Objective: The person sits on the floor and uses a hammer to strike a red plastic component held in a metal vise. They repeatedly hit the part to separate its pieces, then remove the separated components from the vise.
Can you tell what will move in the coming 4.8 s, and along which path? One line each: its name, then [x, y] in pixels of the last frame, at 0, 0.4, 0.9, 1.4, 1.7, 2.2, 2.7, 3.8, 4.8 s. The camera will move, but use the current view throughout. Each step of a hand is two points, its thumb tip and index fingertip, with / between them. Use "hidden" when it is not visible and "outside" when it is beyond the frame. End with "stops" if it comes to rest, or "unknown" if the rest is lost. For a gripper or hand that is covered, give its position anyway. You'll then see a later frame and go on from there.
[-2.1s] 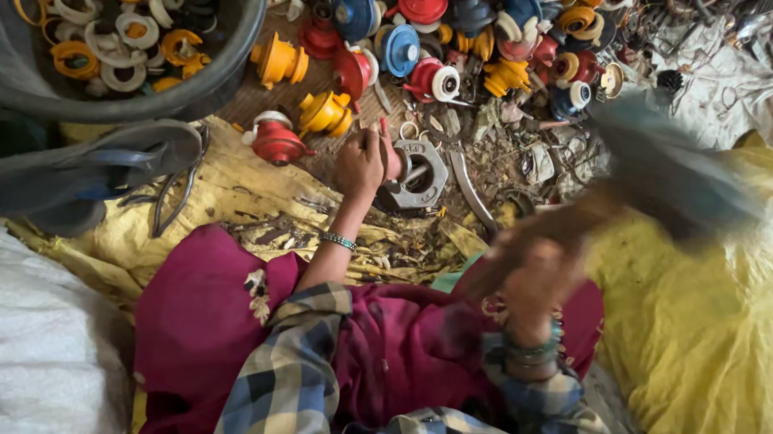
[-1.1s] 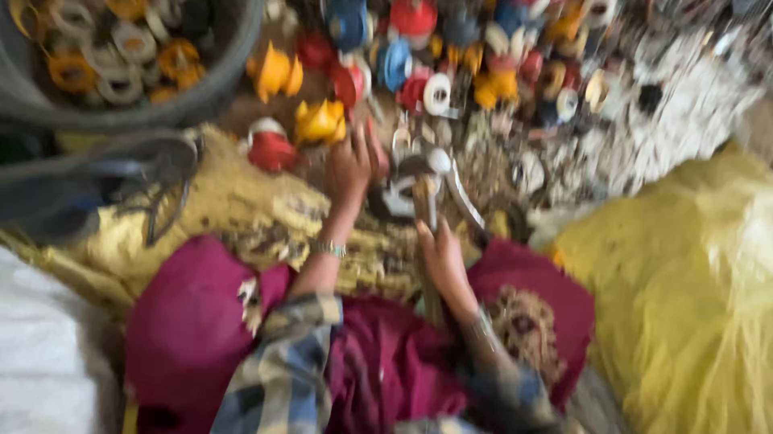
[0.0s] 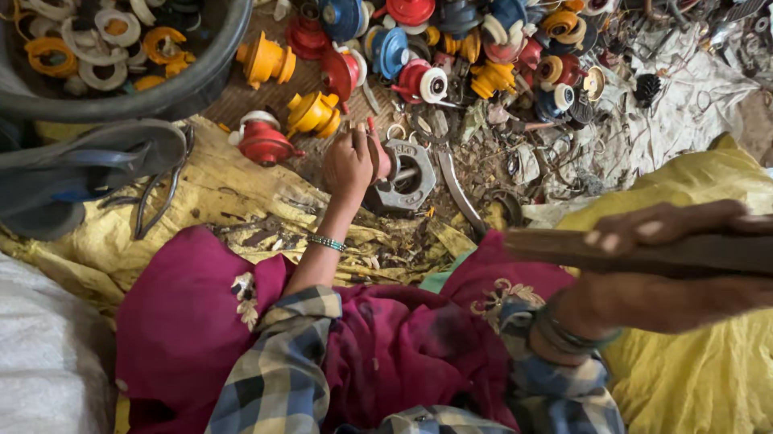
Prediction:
hammer with wooden handle: [688, 253] [436, 204] [495, 197] [419, 198] [516, 189] [429, 200] [442, 217] [407, 229] [407, 229]
worn red gas regulator with grey ring: [379, 159] [369, 159] [375, 155] [380, 156] [368, 155] [357, 147] [353, 145] [390, 185] [425, 184]
left hand: [361, 126]/[360, 140] [364, 125]/[362, 136] [359, 123]/[362, 127] [370, 131]/[372, 134] [349, 123]/[353, 127] [335, 119]/[345, 119] [308, 110]/[340, 111] [356, 142]/[378, 154] [445, 215]/[440, 159]
right hand: [669, 284]/[644, 243] [437, 219]/[431, 223] [486, 219]/[482, 214] [424, 209]/[430, 212] [510, 217]/[489, 226] [427, 217]/[428, 219] [450, 207]/[432, 217] [400, 209]/[409, 175] [454, 181]/[429, 172]

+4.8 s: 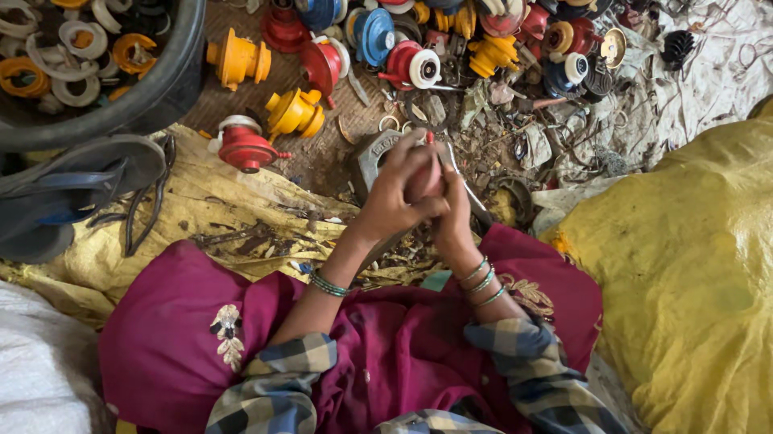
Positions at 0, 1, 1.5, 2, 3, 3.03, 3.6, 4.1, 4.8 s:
hammer with wooden handle: [399, 236] [399, 236] [399, 236] [399, 236] [399, 236] [399, 236] [404, 229] [406, 238] [447, 222]
worn red gas regulator with grey ring: [424, 176] [418, 184] [405, 171] [402, 175] [375, 155] [375, 155] [375, 157] [363, 142] [383, 143]
left hand: [444, 210]/[437, 150] [434, 177]/[414, 145] [414, 149]/[392, 131] [421, 160]/[398, 141] [384, 134]/[365, 126] [383, 134]/[366, 127] [361, 130]/[368, 144] [360, 123]/[363, 127] [373, 121]/[372, 115]
right hand: [456, 170]/[431, 161] [446, 161]/[415, 182] [396, 195]/[425, 153] [397, 203]/[407, 166] [448, 193]/[446, 182] [447, 196]/[445, 186] [403, 211]/[431, 207] [421, 207]/[414, 209] [451, 228]/[468, 195]

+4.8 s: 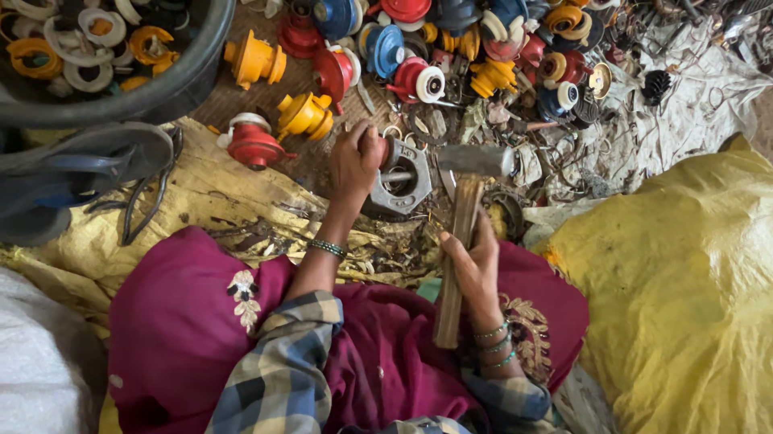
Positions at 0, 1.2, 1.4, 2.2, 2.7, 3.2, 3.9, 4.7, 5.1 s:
hammer with wooden handle: [465, 217] [437, 202] [650, 195] [685, 262] [421, 203] [432, 209] [428, 207] [416, 234] [399, 236]
worn red gas regulator with grey ring: [383, 152] [385, 154] [385, 151] [382, 152] [373, 144] [363, 131] [396, 114] stops
left hand: [376, 130]/[374, 124] [388, 138]/[382, 125] [380, 132]/[376, 124] [367, 128]/[370, 140] [355, 129]/[352, 124] [368, 136]/[343, 90] [371, 153]/[365, 119] [374, 157]/[370, 124] [376, 154]/[373, 125]
right hand: [446, 237]/[463, 207] [438, 218]/[449, 200] [632, 255]/[590, 207] [733, 294]/[730, 254] [418, 214]/[418, 214] [426, 209]/[419, 215] [418, 209]/[413, 215] [420, 216]/[402, 227] [389, 235]/[384, 239]

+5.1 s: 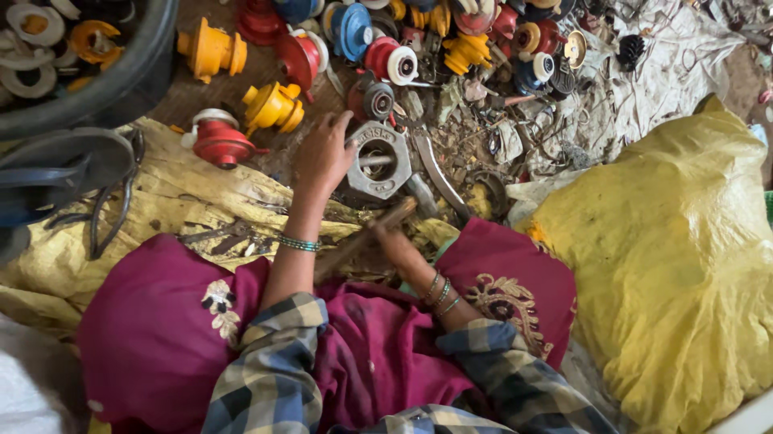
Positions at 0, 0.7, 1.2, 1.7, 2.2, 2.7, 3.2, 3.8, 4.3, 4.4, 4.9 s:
worn red gas regulator with grey ring: [372, 98] [388, 97] [428, 158] [407, 156] [403, 155] [412, 152] [405, 160] [389, 161] [356, 151] [355, 149] [337, 138]
left hand: [353, 142]/[348, 112] [360, 121]/[350, 107] [442, 184]/[436, 120] [422, 168]/[411, 124] [413, 155]/[401, 141] [407, 153]/[399, 111] [433, 190]/[412, 126] [395, 141]/[399, 130] [356, 115]/[347, 121] [353, 116]/[344, 127] [328, 106]/[330, 108]
right hand: [374, 223]/[370, 227] [387, 112]/[410, 76] [463, 156]/[445, 150] [431, 175]/[417, 170] [429, 171]/[407, 167] [404, 180]/[433, 140] [404, 194]/[415, 153] [411, 173]/[396, 164] [408, 222]/[406, 215] [396, 226]/[389, 226] [378, 214]/[380, 211]

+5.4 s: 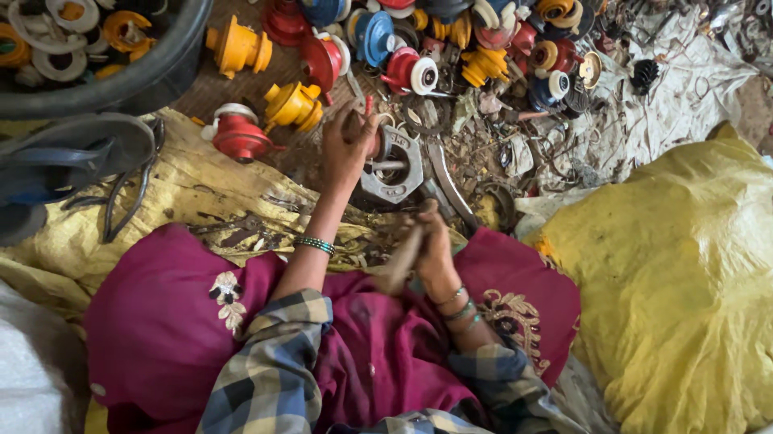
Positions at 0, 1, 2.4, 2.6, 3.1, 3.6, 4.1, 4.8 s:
hammer with wooden handle: [414, 236] [426, 190] [412, 189] [484, 187] [414, 192] [661, 247] [551, 183] [527, 182]
left hand: [377, 119]/[356, 101] [358, 108]/[366, 117] [361, 111]/[364, 115] [353, 110]/[360, 119] [343, 109]/[351, 119] stops
right hand: [424, 214]/[417, 212] [412, 205]/[436, 172] [408, 201]/[418, 179] [466, 218]/[483, 186] [407, 194]/[419, 173] [658, 267]/[692, 221] [507, 211]/[519, 191] [510, 213]/[517, 196]

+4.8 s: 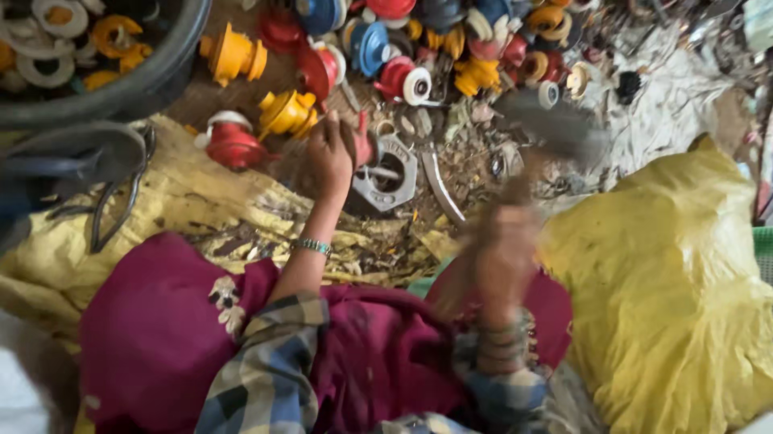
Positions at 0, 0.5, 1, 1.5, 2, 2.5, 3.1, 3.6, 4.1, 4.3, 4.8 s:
hammer with wooden handle: [519, 190] [406, 195] [679, 258] [490, 182] [431, 200] [432, 211] [417, 224] [405, 247] stops
worn red gas regulator with grey ring: [360, 145] [366, 140] [364, 149] [359, 143] [361, 144] [346, 147] [322, 148] [376, 193] [417, 199] [406, 194] [389, 190]
left hand: [333, 114]/[342, 127] [341, 113]/[347, 122] [337, 119]/[343, 128] [333, 113]/[341, 125] [333, 113]/[337, 124] [367, 132]/[345, 129] [317, 104]/[316, 110] [348, 151]/[363, 153] [431, 237]/[426, 158] [407, 182]/[403, 160] [363, 157]/[399, 163]
right hand: [502, 220]/[509, 203] [397, 205]/[407, 200] [742, 284]/[766, 251] [477, 214]/[464, 222] [406, 199]/[422, 190] [439, 198]/[422, 208] [413, 199]/[430, 184] [414, 182]/[388, 180] [443, 176]/[416, 192] [445, 178]/[410, 200] [444, 177]/[420, 185]

